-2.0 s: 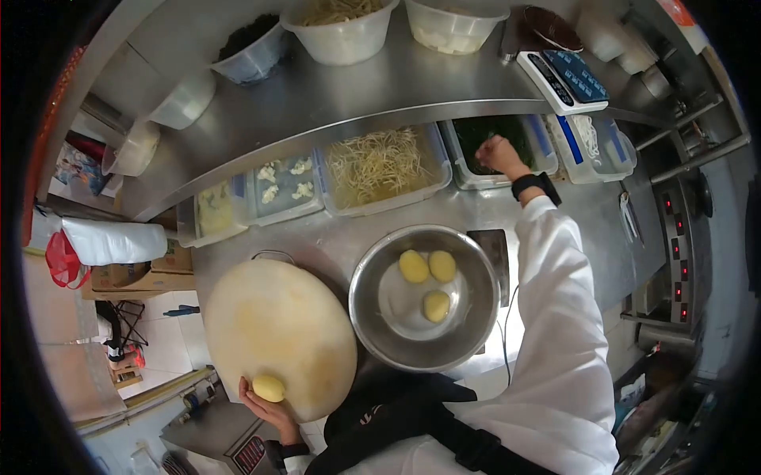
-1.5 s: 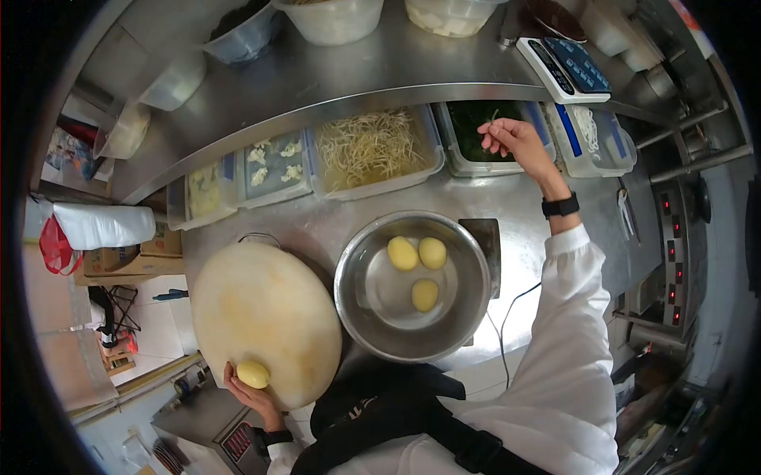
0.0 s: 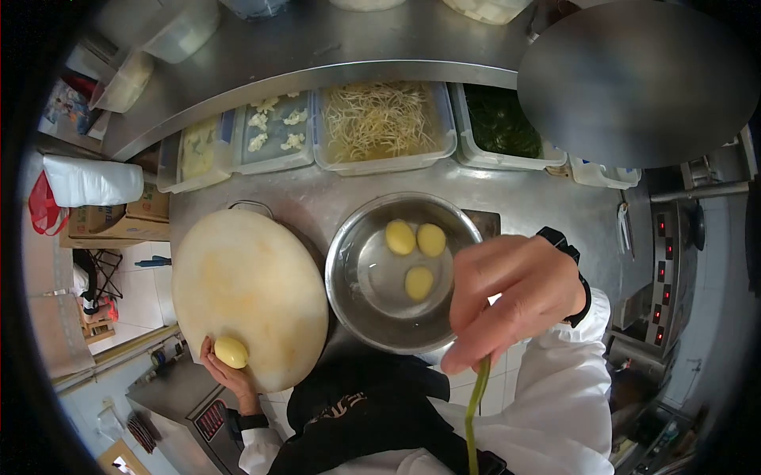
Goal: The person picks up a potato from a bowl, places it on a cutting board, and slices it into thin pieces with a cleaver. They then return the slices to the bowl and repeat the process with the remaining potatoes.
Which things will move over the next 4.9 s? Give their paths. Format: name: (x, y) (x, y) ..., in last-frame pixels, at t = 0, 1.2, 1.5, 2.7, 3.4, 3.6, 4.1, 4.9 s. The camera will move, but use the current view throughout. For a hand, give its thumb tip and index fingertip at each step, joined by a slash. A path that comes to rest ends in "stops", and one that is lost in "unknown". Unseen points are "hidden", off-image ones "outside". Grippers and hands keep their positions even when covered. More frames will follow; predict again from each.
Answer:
peeled potato: (231, 351) (230, 351) (234, 348) (231, 355) (244, 344) (248, 342) (250, 337) hidden
cleaver with wooden handle: (485, 226) (491, 230) (492, 225) (273, 348) (247, 360) (243, 369) (235, 352) (239, 347)
left hand: (209, 355)/(208, 340) (226, 345)/(212, 340) (202, 361)/(200, 350) (220, 365)/(211, 358) (250, 368)/(243, 359) (243, 372)/(236, 362) (240, 365)/(233, 356) (237, 365)/(231, 359)
right hand: (483, 377)/(454, 361) (491, 291)/(493, 285) (457, 321)/(469, 304) (293, 408)/(290, 388) (282, 400)/(255, 364) (283, 410)/(253, 368) (269, 393)/(247, 348) (272, 388)/(250, 346)

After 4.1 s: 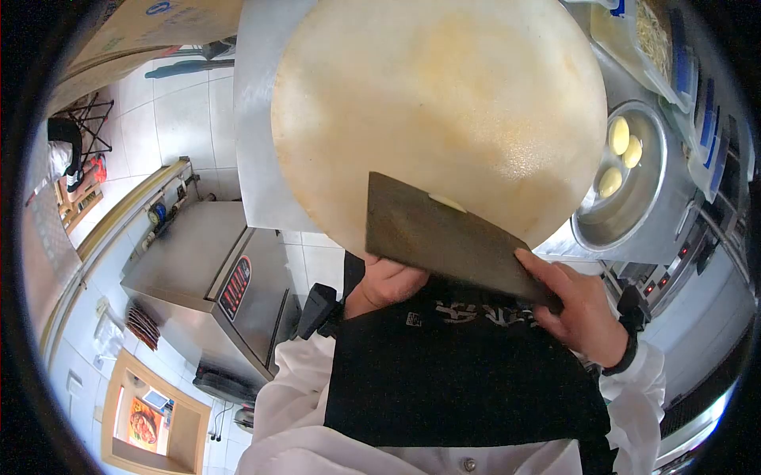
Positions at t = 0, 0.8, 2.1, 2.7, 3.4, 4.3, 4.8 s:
peeled potato: (442, 202) hidden (435, 204) (431, 205) (431, 205) (434, 201) (428, 206)
cleaver with wooden handle: (452, 241) (453, 228) (460, 255) (468, 269) (467, 271) (450, 242) (465, 274)
right hand: (533, 316)/(522, 247) (530, 306)/(518, 240) (542, 328)/(530, 259) (547, 340)/(540, 274) (546, 344)/(540, 277) (528, 320)/(517, 254) (544, 346)/(537, 282)

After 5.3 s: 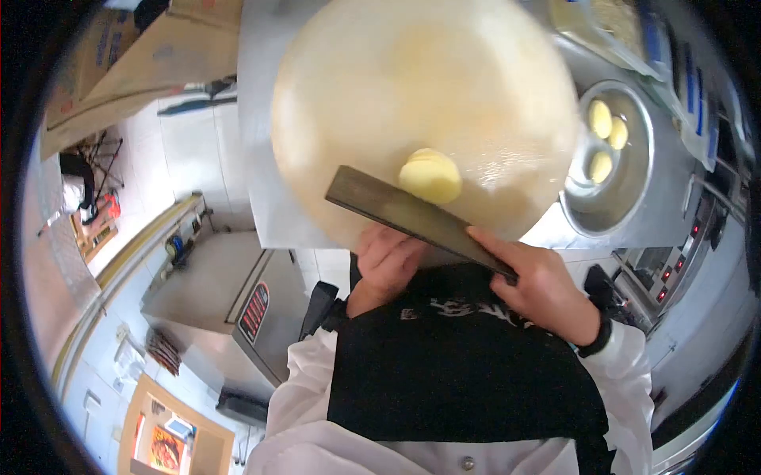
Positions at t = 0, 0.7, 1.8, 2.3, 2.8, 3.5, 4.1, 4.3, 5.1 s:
peeled potato: (428, 207) (447, 203) (445, 200) (440, 199) (439, 200) (426, 203) (427, 202) (439, 199) (427, 205)
cleaver with wooden handle: (419, 220) (599, 219) (455, 217) (447, 216) (445, 215) (443, 199) (445, 201) (441, 220) (441, 202)
left hand: (421, 241)/(421, 241) (458, 224)/(457, 179) (437, 242)/(456, 225) (439, 245)/(456, 227) (440, 245)/(456, 226) (442, 240)/(458, 221) (442, 241)/(455, 224) (440, 251)/(451, 233) (441, 244)/(453, 230)
right hand: (493, 276)/(474, 227) (592, 281)/(588, 292) (533, 280)/(514, 236) (530, 282)/(509, 235) (528, 281)/(510, 238) (509, 256)/(491, 213) (511, 259)/(495, 214) (528, 289)/(508, 241) (508, 258)/(488, 216)

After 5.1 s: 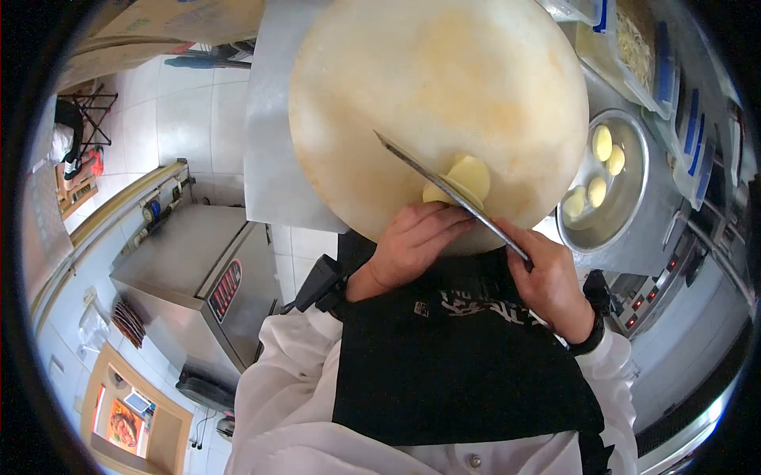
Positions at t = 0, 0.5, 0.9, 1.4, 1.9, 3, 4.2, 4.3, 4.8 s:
peeled potato: (438, 195) (437, 195) (442, 192) (460, 216) (463, 223) (451, 215) stops
cleaver with wooden handle: (452, 194) (453, 199) (450, 213) (589, 203) (553, 184) (528, 139) stops
thin potato slice: hidden hidden hidden hidden hidden (595, 216) (602, 186) (606, 185) hidden
left hand: (445, 236)/(461, 223) (445, 237)/(462, 221) (436, 246)/(452, 231) (444, 236)/(457, 222) (455, 240)/(479, 211) (462, 220)/(459, 185) stops
right hand: (510, 258)/(499, 213) (513, 261)/(502, 218) (523, 285)/(512, 238) (579, 250)/(576, 261) (571, 263)/(597, 236) (602, 205)/(601, 205) (607, 191)/(610, 188) (614, 190)/(617, 186) (566, 206)/(572, 195)

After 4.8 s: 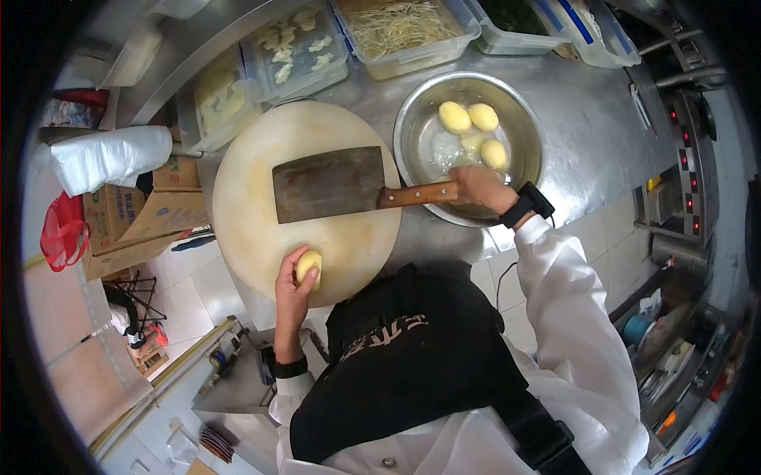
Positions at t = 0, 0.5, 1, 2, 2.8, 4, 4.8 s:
peeled potato: (309, 266) (308, 267) (308, 267) (285, 277) (292, 270) (321, 263) (311, 262)
cleaver with wooden handle: (342, 185) (342, 185) (342, 185) (331, 184) (346, 253) (351, 285) (357, 283)
thin potato slice: hidden (487, 155) (505, 144) hidden hidden hidden hidden
left hand: (315, 268)/(308, 248) (314, 269)/(308, 248) (316, 269)/(309, 247) (302, 280)/(278, 258) (308, 286)/(305, 272) (331, 301)/(323, 287) (318, 300)/(314, 282)
right hand: (457, 194)/(457, 181) (491, 155)/(489, 149) (502, 139)/(493, 137) (349, 194)/(343, 180) (379, 270)/(347, 243) (392, 295)/(344, 256) (397, 294)/(352, 255)

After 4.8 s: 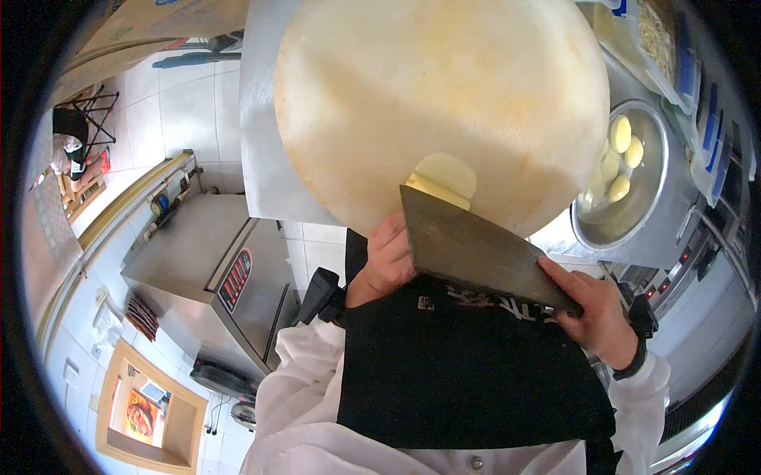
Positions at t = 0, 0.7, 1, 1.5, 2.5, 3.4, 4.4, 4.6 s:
peeled potato: (435, 192) (433, 190) (436, 193) (432, 196) (433, 194) (415, 205) stops
cleaver with wooden handle: (479, 252) (474, 238) (477, 239) (482, 254) (473, 242) (459, 210) (457, 212) (459, 205)
right hand: (557, 320)/(545, 256) (546, 305)/(536, 247) (557, 310)/(538, 259) (555, 325)/(543, 268) (547, 312)/(534, 264) (521, 287)/(506, 239) (519, 294)/(502, 244) (520, 287)/(505, 241)

